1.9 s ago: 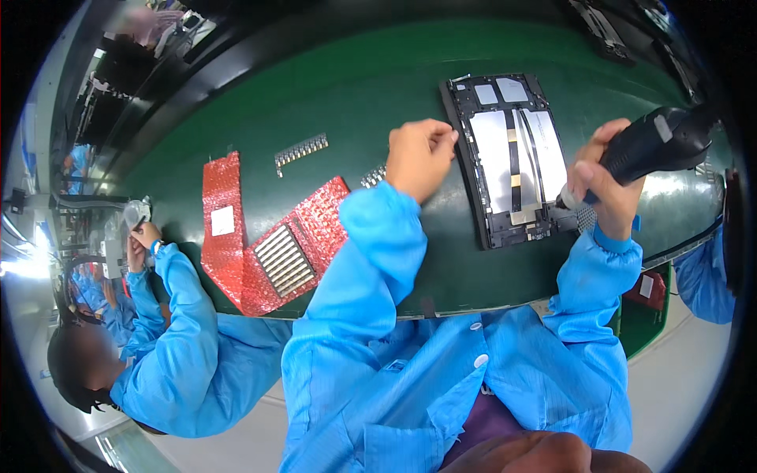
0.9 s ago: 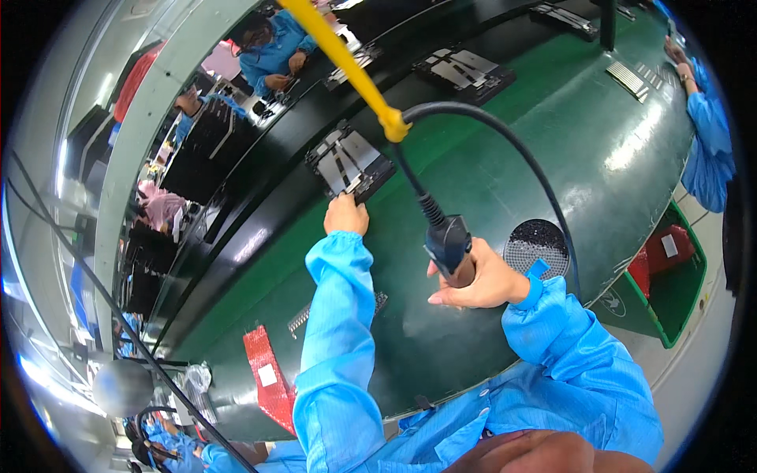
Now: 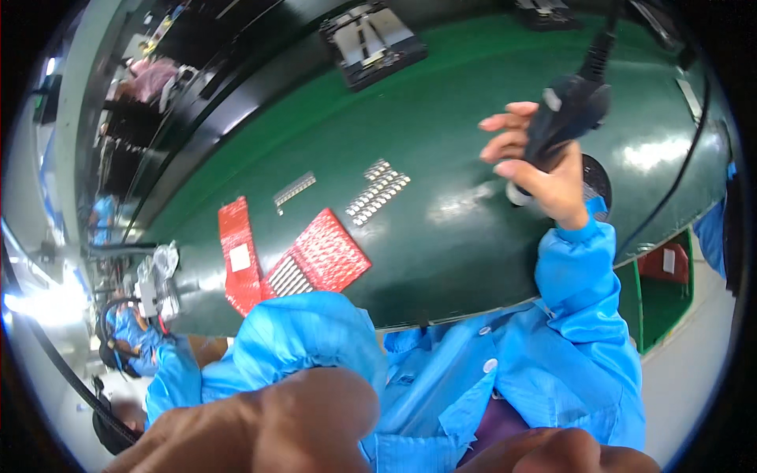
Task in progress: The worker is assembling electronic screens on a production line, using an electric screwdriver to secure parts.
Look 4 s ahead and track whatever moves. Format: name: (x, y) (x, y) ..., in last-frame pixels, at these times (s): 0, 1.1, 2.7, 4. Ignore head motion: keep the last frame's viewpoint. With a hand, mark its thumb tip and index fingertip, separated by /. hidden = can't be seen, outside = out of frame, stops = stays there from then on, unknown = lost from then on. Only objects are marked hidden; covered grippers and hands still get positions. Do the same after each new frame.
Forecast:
black electric screwdriver: (561, 124) (656, 113) hidden (626, 103)
black-framed screen assembly: (544, 12) (544, 12) (544, 12) (470, 10)
right hand: (500, 166)/(505, 103) (628, 101)/(646, 90) unknown

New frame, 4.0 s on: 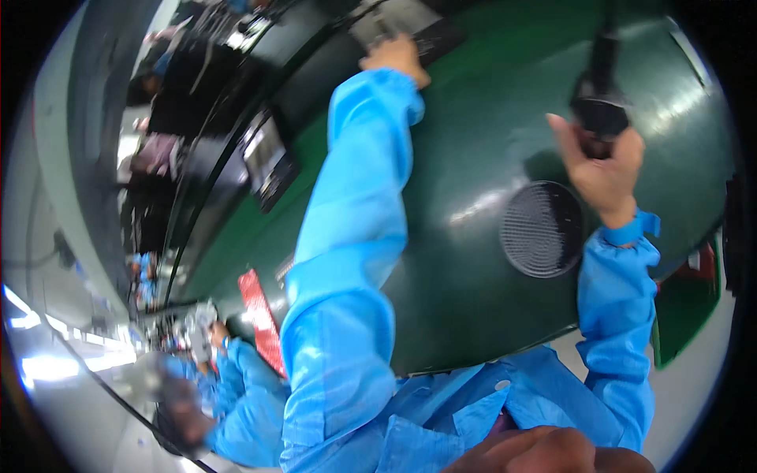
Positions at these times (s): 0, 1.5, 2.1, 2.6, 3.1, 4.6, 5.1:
black electric screwdriver: (598, 116) (636, 148) (598, 169) (587, 163) (610, 176) (326, 178) (321, 187)
black-framed screen assembly: (402, 28) (441, 220) (436, 221) (438, 223) (435, 231) stops
left hand: (407, 74)/(392, 44) (377, 248)/(366, 240) (423, 272)/(418, 271) (444, 280)/(437, 278) (374, 246)/(368, 243) (393, 215)/(383, 212) (373, 223)/(368, 219)
right hand: (554, 119)/(578, 84) (565, 142)/(589, 86) (521, 188)/(543, 141) (515, 183)/(531, 139) (537, 178)/(557, 128) (311, 214)/(302, 181) (312, 230)/(302, 202)

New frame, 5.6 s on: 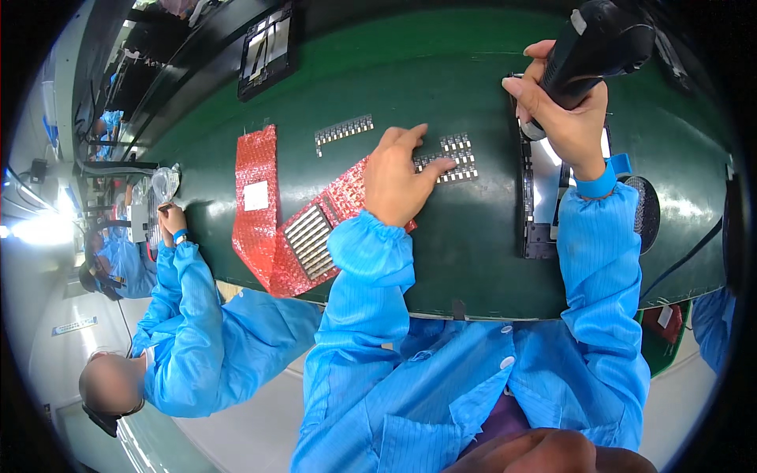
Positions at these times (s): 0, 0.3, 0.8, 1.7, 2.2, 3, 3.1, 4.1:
black electric screwdriver: (584, 61) (645, 105) (720, 199) (703, 174) (703, 174) (603, 52) (593, 49) (586, 51)
left hand: (444, 162)/(427, 133) (463, 158)/(446, 134) (451, 151)/(440, 148) (472, 159)/(472, 147) (476, 159)/(474, 149) (516, 187)/(521, 180) stops
right hand: (508, 84)/(519, 54) (584, 97)/(608, 42) (688, 171)/(703, 153) (663, 154)/(678, 140) (660, 156)/(675, 143) (572, 80)/(595, 38) (578, 92)/(603, 40) (516, 73)/(527, 41)

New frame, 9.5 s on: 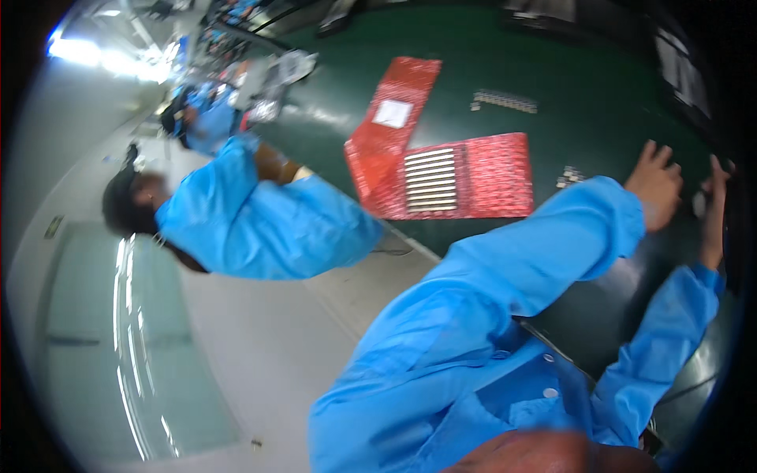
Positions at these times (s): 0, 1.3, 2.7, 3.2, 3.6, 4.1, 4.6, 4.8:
black electric screwdriver: (717, 207) (699, 243) hidden hidden hidden hidden hidden hidden
black-framed screen assembly: (681, 71) (659, 50) (659, 246) (657, 243) stops
left hand: (675, 203)/(675, 184) (627, 76)/(640, 54) (603, 322)/(623, 320) (607, 325)/(624, 326) (622, 288)/(639, 286) (647, 195)/(642, 187) (648, 198)/(642, 189) (648, 200)/(640, 194)

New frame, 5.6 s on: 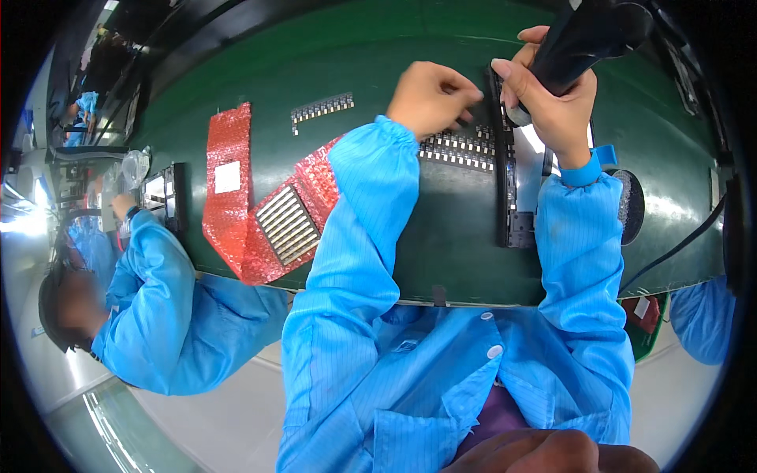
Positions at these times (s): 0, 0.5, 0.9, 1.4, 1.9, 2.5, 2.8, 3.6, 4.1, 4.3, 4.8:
black electric screwdriver: (570, 53) (560, 70) (546, 62) (565, 69) (581, 69) (596, 78) (589, 75) (691, 148) (690, 176) (684, 169) (678, 160)
strips of small metal brackets: (459, 148) (459, 148) (459, 148) (459, 148) (459, 148) (456, 144) (451, 144) (399, 138) stops
left hand: (477, 97)/(475, 96) (494, 151)/(489, 120) (492, 162)/(477, 120) (491, 165)/(476, 116) (477, 149)/(473, 123) (449, 124)/(455, 113) (440, 117)/(449, 111) (483, 135)/(477, 124) (478, 129)/(480, 115) (467, 124)/(469, 109) (467, 132)/(468, 121)
right hand: (501, 65)/(516, 35) (534, 67)/(531, 52) (532, 72)/(526, 64) (537, 68)/(528, 59) (555, 69)/(540, 52) (543, 61)/(522, 37) (556, 69)/(539, 45) (662, 125)/(673, 107) (661, 150)/(676, 144) (652, 146)/(667, 140) (639, 143)/(652, 129)

